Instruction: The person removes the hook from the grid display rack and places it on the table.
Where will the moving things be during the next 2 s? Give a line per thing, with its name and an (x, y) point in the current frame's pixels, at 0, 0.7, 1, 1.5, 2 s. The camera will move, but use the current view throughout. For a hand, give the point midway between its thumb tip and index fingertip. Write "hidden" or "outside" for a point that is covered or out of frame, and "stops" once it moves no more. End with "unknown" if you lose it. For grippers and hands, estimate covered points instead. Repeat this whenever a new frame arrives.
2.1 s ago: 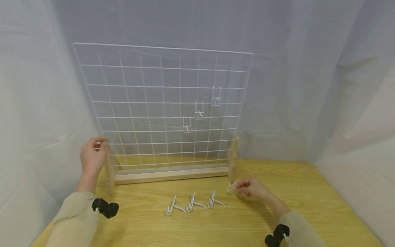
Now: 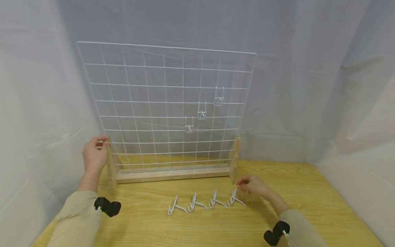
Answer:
right hand: (231, 184) (220, 168) (213, 164) (203, 155) (194, 140)

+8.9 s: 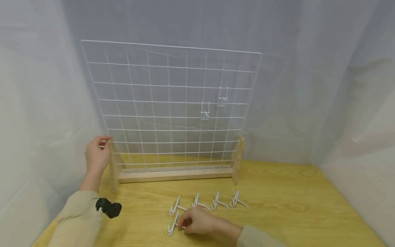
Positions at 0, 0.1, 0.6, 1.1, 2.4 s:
right hand: (178, 227) (178, 227) (179, 226) (183, 225) (201, 177)

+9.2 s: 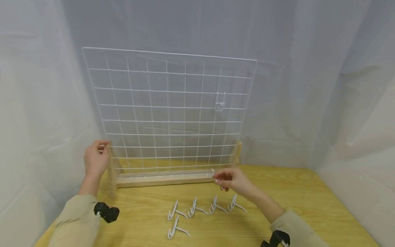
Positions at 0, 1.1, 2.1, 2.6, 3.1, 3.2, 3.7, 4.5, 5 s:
white metal display hook: (212, 176) (204, 205) (198, 223) stops
right hand: (209, 179) (204, 206) (198, 223) (198, 226) (198, 226) (198, 226) (200, 225) (206, 200) (208, 182)

